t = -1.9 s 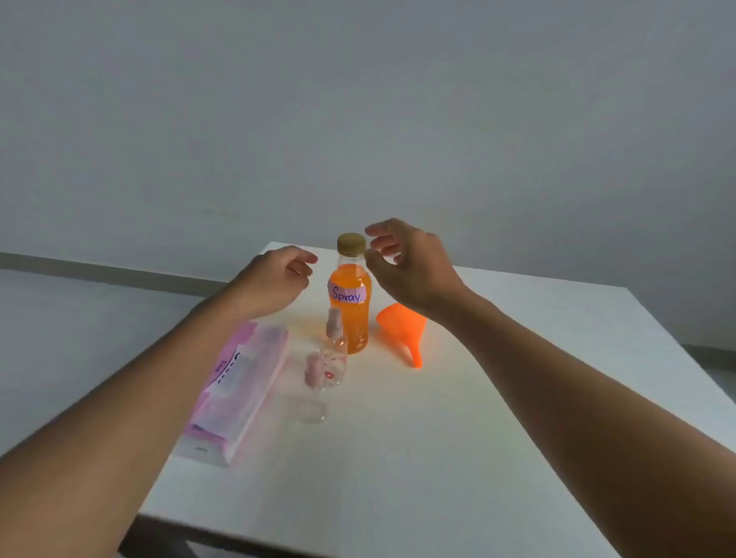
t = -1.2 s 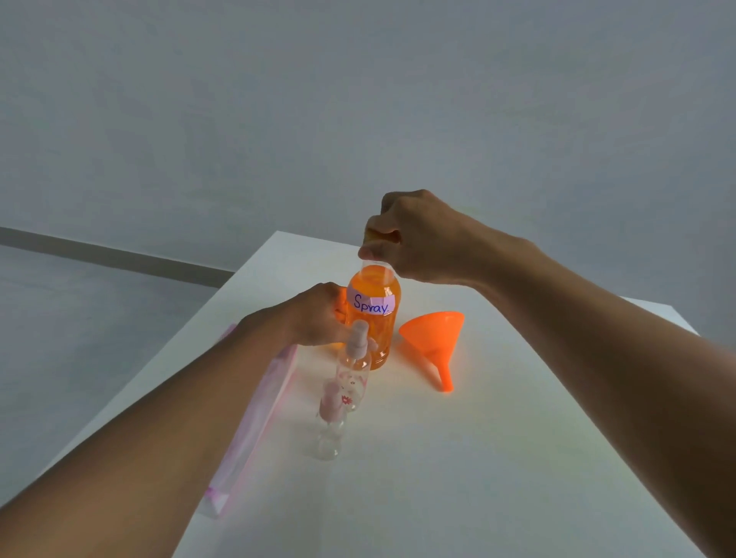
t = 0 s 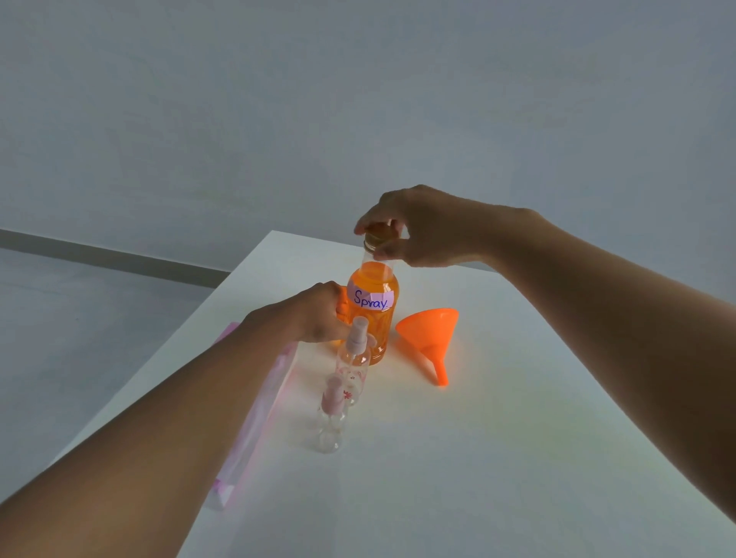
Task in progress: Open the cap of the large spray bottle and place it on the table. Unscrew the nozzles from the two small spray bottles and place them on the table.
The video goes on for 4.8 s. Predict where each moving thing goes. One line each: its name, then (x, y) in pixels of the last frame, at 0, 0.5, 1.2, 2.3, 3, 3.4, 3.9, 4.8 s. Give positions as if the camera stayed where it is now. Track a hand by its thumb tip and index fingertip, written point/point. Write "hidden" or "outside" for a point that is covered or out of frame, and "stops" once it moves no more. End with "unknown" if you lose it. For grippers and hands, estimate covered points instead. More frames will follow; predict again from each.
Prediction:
gold bottle cap: (381, 235) (382, 229) (399, 377) (405, 378) stops
small clear bottle with red pattern: (352, 373) (352, 373) (352, 373) (365, 373) (560, 463) (562, 476) (539, 466) (556, 479)
pale pink spray nozzle with long tube: (358, 335) (358, 335) (358, 335) (376, 324) (652, 459) (634, 472) (623, 471) (637, 478)
left hand: (374, 327)/(370, 318) (374, 329)/(368, 319) (374, 338)/(369, 328) (380, 375)/(374, 343) (621, 515)/(592, 448) (591, 476)/(582, 473) (581, 492)/(562, 456) (594, 495)/(570, 464)
right hand: (379, 253)/(360, 230) (376, 243)/(362, 224) (398, 384)/(402, 383) (459, 466)/(437, 434) (646, 468)/(621, 471) (610, 476)/(606, 461) (613, 483)/(596, 446) (625, 485)/(614, 464)

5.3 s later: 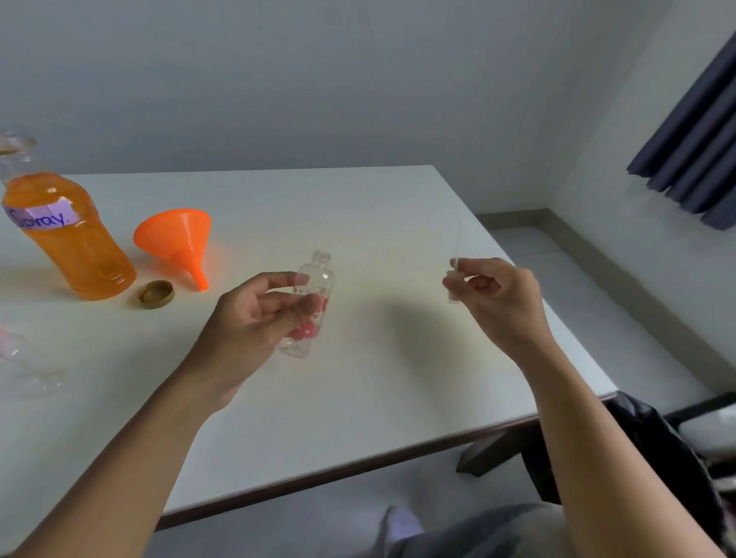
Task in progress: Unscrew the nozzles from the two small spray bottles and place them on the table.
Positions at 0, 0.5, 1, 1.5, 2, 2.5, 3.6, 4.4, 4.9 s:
small clear bottle with red pattern: (307, 306) (410, 301) (432, 290) stops
pale pink spray nozzle with long tube: (455, 285) (474, 285) stops
small plain clear bottle: (32, 373) (32, 373) (32, 373) (90, 357) (147, 341) (236, 340) (263, 345) (260, 346) (238, 311)
pink spray nozzle with short tube: (5, 343) (5, 343) (5, 343) (5, 343) (155, 299) (283, 318) (310, 330) (318, 335) (346, 300)
left hand: (316, 302)/(311, 281) (430, 315)/(410, 284) (422, 352)/(390, 289) (56, 369)/outside (164, 345)/(150, 327) (254, 352)/(252, 312) (275, 350)/(283, 327) (270, 352)/(278, 327) (246, 316)/(245, 301)
right hand: (452, 276)/(451, 266) (473, 290)/(471, 288) (469, 317)/(488, 291) (274, 403)/(277, 351) (238, 398)/(240, 339) (261, 317)/(273, 333) (299, 308)/(304, 337) (297, 337)/(301, 333) (338, 302)/(344, 285)

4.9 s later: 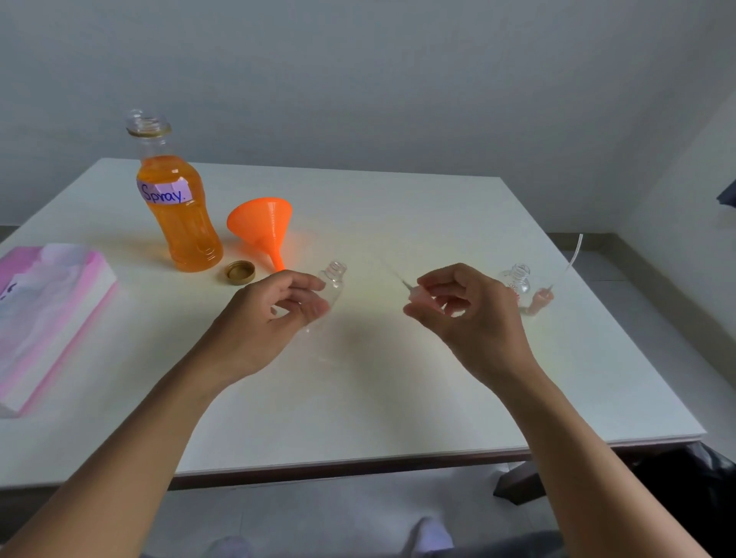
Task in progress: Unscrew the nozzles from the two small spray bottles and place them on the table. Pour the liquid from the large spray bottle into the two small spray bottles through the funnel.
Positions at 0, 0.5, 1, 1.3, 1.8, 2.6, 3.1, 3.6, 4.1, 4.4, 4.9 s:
large bottle of orange liquid labelled Spray: (176, 204) (176, 204) (176, 204) (176, 204) (176, 204) (128, 203) (257, 277) (285, 270) (279, 272) (278, 270) (274, 257)
orange funnel: (262, 225) (262, 225) (262, 225) (262, 225) (262, 225) (298, 181) (417, 213) (408, 225) (384, 249) stops
small plain clear bottle: (320, 296) (370, 314) (372, 320) stops
left hand: (328, 300)/(325, 287) (376, 328)/(371, 304) (337, 342)/(336, 294) (210, 296)/(212, 274) (195, 217)/(139, 198) (169, 223)/(132, 201) (283, 309)/(254, 260) (305, 299)/(274, 252) (299, 301)/(268, 253) (297, 303)/(268, 253) (287, 296)/(261, 241)
right hand: (413, 299)/(420, 283) (415, 283)/(414, 283) (413, 318)/(432, 283) (376, 387)/(368, 358) (246, 244)/(293, 217) (271, 217)/(330, 145) (394, 225)/(437, 175) (390, 259)/(430, 183) (364, 303)/(413, 199) (353, 277)/(421, 172) (349, 281)/(407, 204)

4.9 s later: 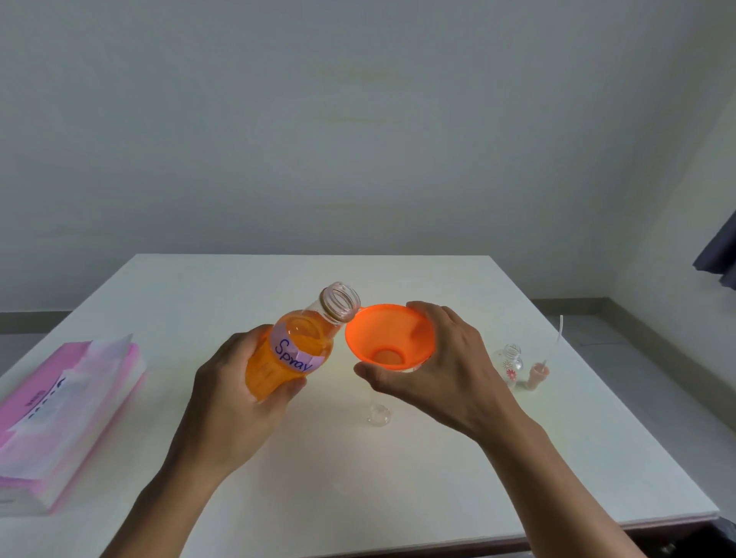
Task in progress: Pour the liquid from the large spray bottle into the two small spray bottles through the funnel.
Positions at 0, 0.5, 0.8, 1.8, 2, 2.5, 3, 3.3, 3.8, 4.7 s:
large bottle of orange liquid labelled Spray: (294, 349) (288, 307) (290, 304) (291, 304) (291, 303) (292, 300) (294, 301) (295, 301) (295, 303) (288, 317)
orange funnel: (391, 338) (396, 330) (396, 332) (395, 333) (395, 332) (396, 332) (396, 330) (396, 330) (394, 330) (398, 323)
left hand: (305, 384)/(283, 335) (278, 346)/(266, 284) (271, 342)/(268, 279) (270, 338)/(270, 275) (271, 336)/(271, 273) (272, 333)/(271, 271) (273, 335)/(274, 272) (277, 334)/(276, 272) (277, 336)/(277, 275) (292, 354)/(264, 295)
right hand: (361, 370)/(406, 298) (366, 367)/(409, 293) (367, 369)/(410, 294) (365, 368)/(406, 296) (367, 368)/(405, 295) (366, 368)/(405, 296) (369, 367)/(406, 294) (371, 367)/(405, 293) (368, 367)/(404, 292) (376, 359)/(413, 283)

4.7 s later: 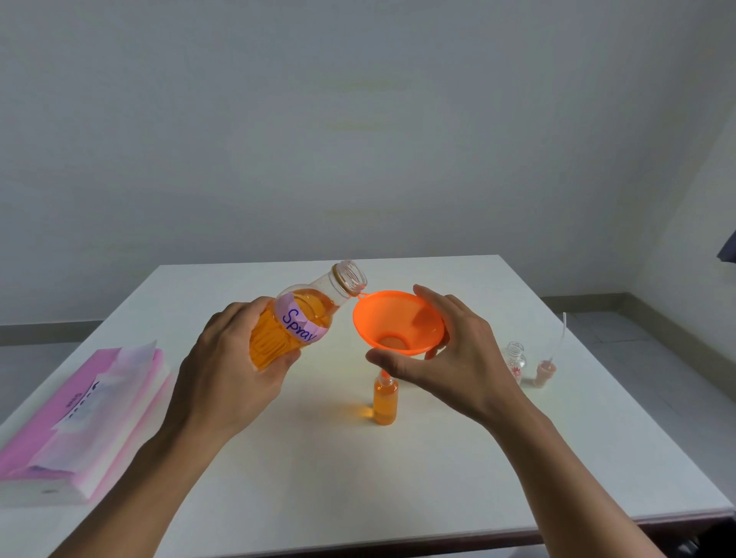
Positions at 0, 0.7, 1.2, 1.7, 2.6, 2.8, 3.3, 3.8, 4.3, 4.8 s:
large bottle of orange liquid labelled Spray: (296, 321) (380, 298) (416, 305) (419, 307) (425, 293) (427, 290) (434, 284) (436, 281) stops
orange funnel: (398, 324) (549, 291) (557, 299) (537, 312) (528, 309) stops
left hand: (300, 356)/(273, 301) (384, 329)/(353, 273) (421, 336)/(390, 279) (422, 338)/(392, 279) (422, 325)/(403, 266) (417, 319)/(408, 262) (415, 313)/(418, 259) (414, 308)/(418, 253) stops
right hand: (375, 359)/(413, 286) (519, 305)/(565, 255) (531, 315)/(573, 262) (515, 332)/(551, 276) (503, 330)/(544, 269) stops

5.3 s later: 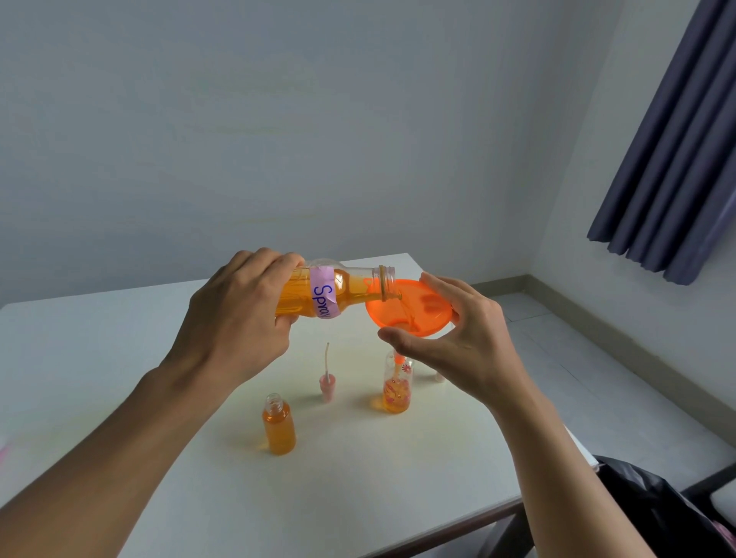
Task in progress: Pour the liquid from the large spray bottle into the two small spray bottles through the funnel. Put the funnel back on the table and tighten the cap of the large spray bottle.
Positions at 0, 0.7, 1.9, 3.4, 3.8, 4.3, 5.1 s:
large bottle of orange liquid labelled Spray: (315, 290) (315, 290) (315, 294) (283, 303) (241, 314) (4, 381) outside
orange funnel: (409, 309) (409, 309) (409, 309) (415, 301) (406, 273) (148, 282) (131, 350)
left hand: (291, 320)/(293, 262) (289, 318)/(292, 261) (293, 322)/(291, 263) (276, 335)/(262, 280) (248, 346)/(224, 293) (43, 391)/(6, 384) (17, 393)/outside
right hand: (385, 336)/(423, 272) (384, 334)/(423, 271) (384, 334)/(422, 270) (388, 321)/(424, 263) (380, 292)/(421, 234) (104, 285)/(169, 234) (79, 376)/(132, 295)

